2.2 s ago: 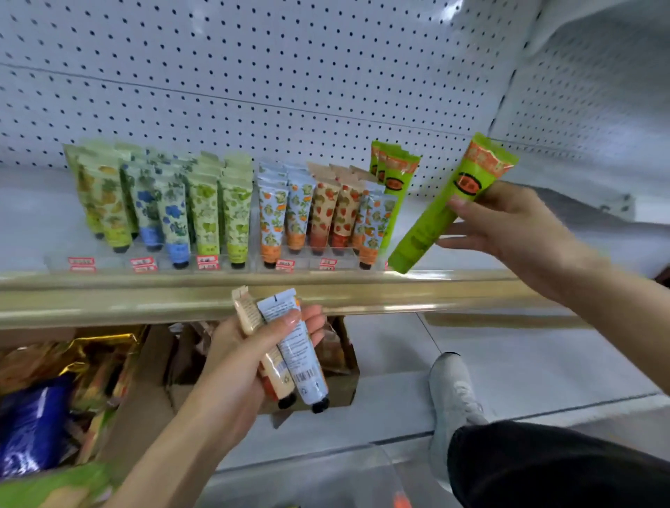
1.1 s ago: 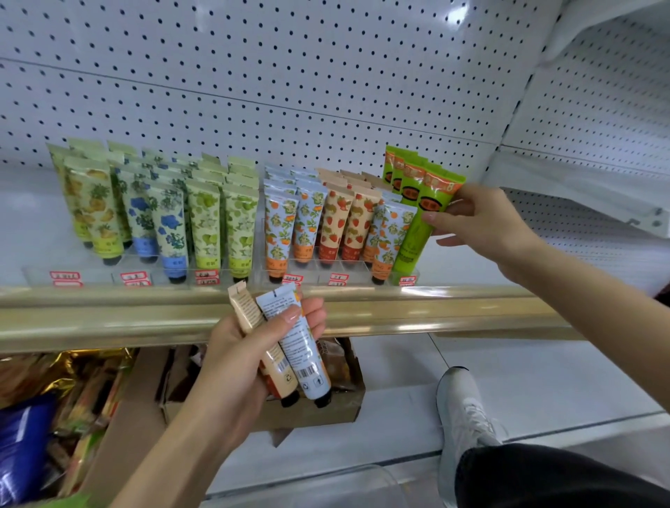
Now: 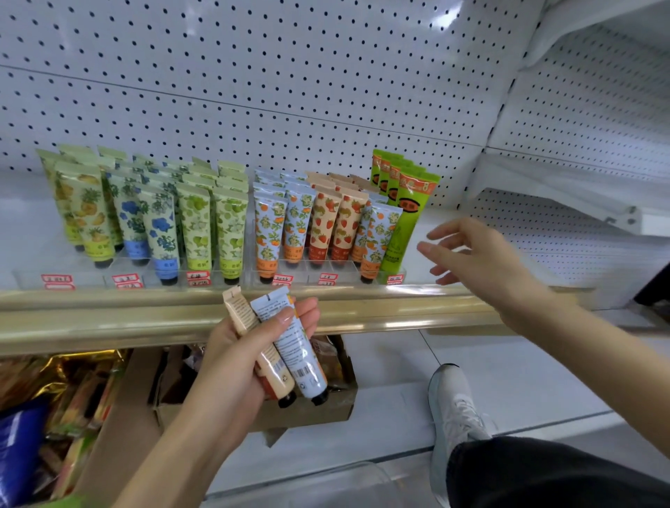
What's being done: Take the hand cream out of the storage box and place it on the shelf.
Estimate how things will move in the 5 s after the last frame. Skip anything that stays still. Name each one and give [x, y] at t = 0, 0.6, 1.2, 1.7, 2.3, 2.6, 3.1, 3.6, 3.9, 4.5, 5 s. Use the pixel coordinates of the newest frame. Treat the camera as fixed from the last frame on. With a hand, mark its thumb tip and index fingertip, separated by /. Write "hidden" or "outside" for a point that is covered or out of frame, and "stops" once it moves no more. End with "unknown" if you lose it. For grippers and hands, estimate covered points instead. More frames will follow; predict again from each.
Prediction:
light blue orange-print tube: [291, 344] [265, 349] [292, 286] [334, 227] [303, 237] stops
beige strawberry-print tube: [260, 348] [228, 356] [174, 362] [190, 340] [188, 332] [185, 331] [224, 331] [319, 310] [352, 225] [349, 238] [348, 237]
left hand: [292, 312]/[297, 287] [262, 315]/[278, 291] [187, 294]/[209, 300] [212, 307]/[221, 289] [195, 302]/[211, 292] [197, 306]/[215, 294] [234, 317]/[257, 297] [318, 317]/[316, 306] [318, 320]/[298, 306] [340, 329]/[318, 290] [343, 327]/[320, 290]
right hand: [419, 240]/[425, 237] [265, 374]/[259, 381] [283, 286]/[267, 298] [315, 242]/[315, 250] [293, 255]/[302, 242] [291, 255]/[299, 247] [328, 262]/[333, 250] [330, 295]/[336, 292] [360, 201]/[367, 188] [349, 215]/[361, 206] [353, 208]/[358, 188]

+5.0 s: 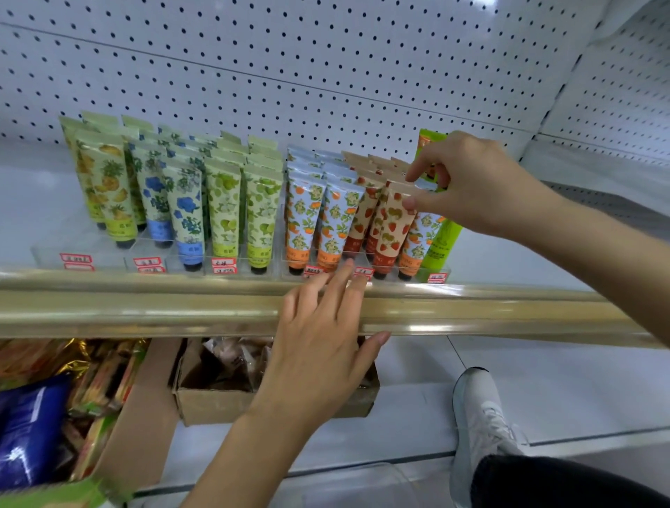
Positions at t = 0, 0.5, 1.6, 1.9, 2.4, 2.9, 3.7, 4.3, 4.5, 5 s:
yellow-green pineapple-print tube: hidden outside outside outside outside outside outside outside [222, 439] [59, 238]
beige strawberry-print tube: hidden hidden outside outside outside outside outside outside [21, 445] outside
left hand: [381, 328]/[354, 284] [337, 427]/[313, 362] outside outside outside outside outside [144, 427]/[181, 404] [68, 327]/[114, 332] outside
right hand: [399, 194]/[405, 171] [407, 376]/[380, 292] outside outside outside outside outside [219, 473]/[195, 473] [196, 375]/[160, 402] [47, 199]/[82, 198]

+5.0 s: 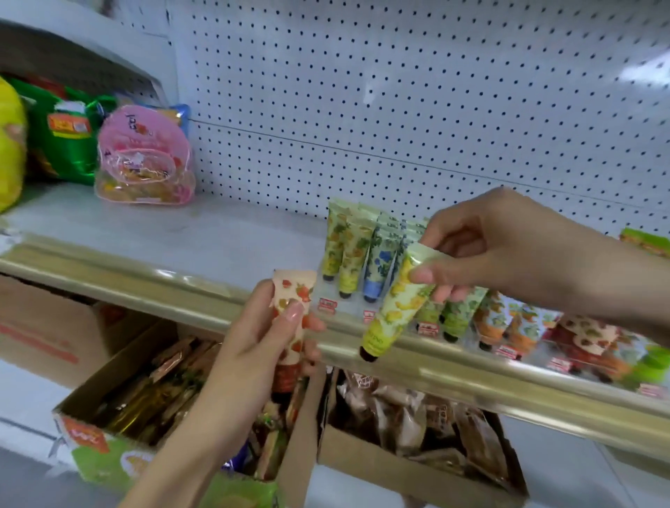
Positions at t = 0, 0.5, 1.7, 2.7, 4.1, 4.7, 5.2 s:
yellow-green pineapple-print tube: [400, 301] [338, 233] [335, 249] [311, 246] stops
beige strawberry-print tube: [290, 330] [274, 293] [284, 297] [452, 320] [546, 316] [541, 317] [536, 315]
left hand: [300, 308]/[318, 297] [271, 276]/[285, 267] [281, 272]/[303, 262] [494, 322]/[493, 302] [542, 401]/[509, 361] stops
right hand: [408, 278]/[419, 278] [330, 206]/[344, 198] [327, 218]/[340, 213] [483, 282]/[498, 283] [576, 293]/[603, 288] [568, 292]/[587, 283] [576, 289]/[592, 279]

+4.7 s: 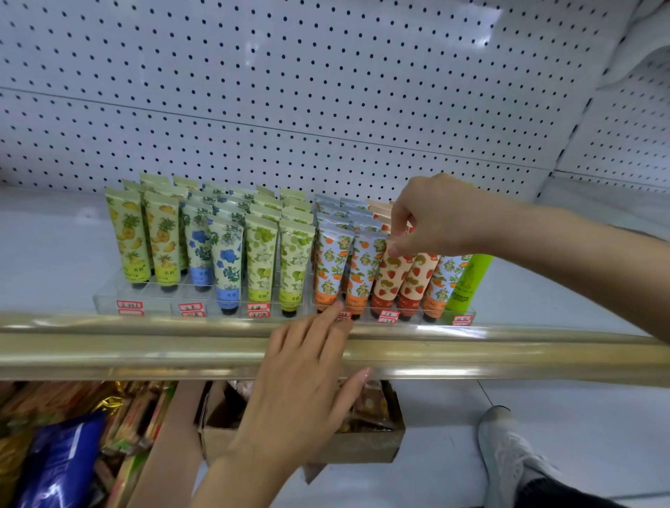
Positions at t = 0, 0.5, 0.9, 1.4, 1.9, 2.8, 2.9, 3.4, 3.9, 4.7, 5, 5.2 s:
left hand: [363, 366]/[346, 329] [364, 366]/[346, 330] [364, 366]/[347, 329] [359, 455]/[344, 388] outside outside outside outside stops
right hand: [382, 248]/[396, 236] [389, 244]/[401, 232] [395, 245]/[400, 228] [403, 397]/[372, 286] outside outside outside outside outside outside outside outside

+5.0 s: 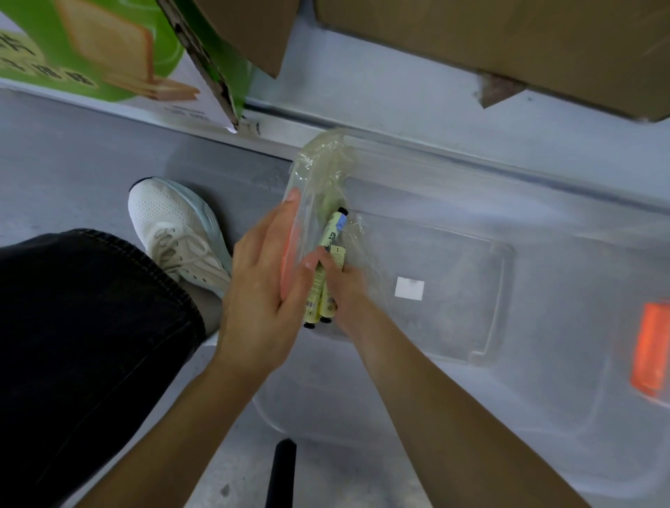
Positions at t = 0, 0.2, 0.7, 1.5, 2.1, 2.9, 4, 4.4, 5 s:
yellow-green pineapple-print tube: [314, 294] [315, 294] [317, 289] [593, 408] hidden hidden hidden hidden hidden
yellow-green pineapple-print tube: [331, 285] [332, 282] [337, 262] hidden hidden hidden hidden hidden hidden
left hand: [312, 250]/[293, 191] [313, 252]/[296, 191] [310, 250]/[295, 188] outside/[531, 43] unknown
right hand: [313, 249]/[311, 268] [321, 252]/[315, 260] [312, 250]/[309, 255] [585, 247]/[538, 262] unknown

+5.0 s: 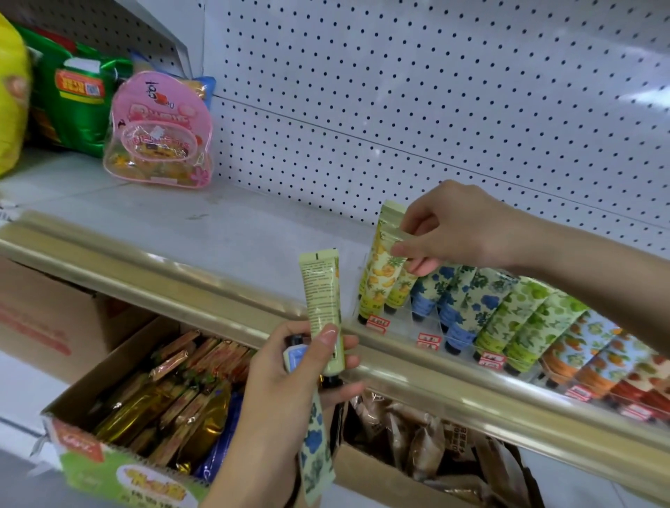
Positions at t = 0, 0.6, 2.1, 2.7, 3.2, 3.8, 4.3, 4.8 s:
yellow-green pineapple-print tube: [325, 314] [421, 334] [439, 276] [418, 285] [417, 285] [476, 297] stops
pale green blueberry-print tube: [311, 421] [382, 446] [369, 418] [372, 417] [372, 415] [407, 370] [490, 344] [516, 275]
left hand: [340, 333]/[339, 324] [432, 371]/[421, 348] [375, 328]/[386, 345] [380, 331]/[377, 342] [378, 328]/[377, 342] [357, 300]/[373, 311] [444, 312]/[450, 308] [412, 324]/[347, 277]
right hand: [388, 248]/[399, 249] [427, 265]/[424, 266] [430, 262]/[442, 239] [409, 272]/[434, 247] [409, 276]/[437, 253] [474, 383]/[458, 359] [514, 370]/[519, 349] [529, 247]/[543, 248]

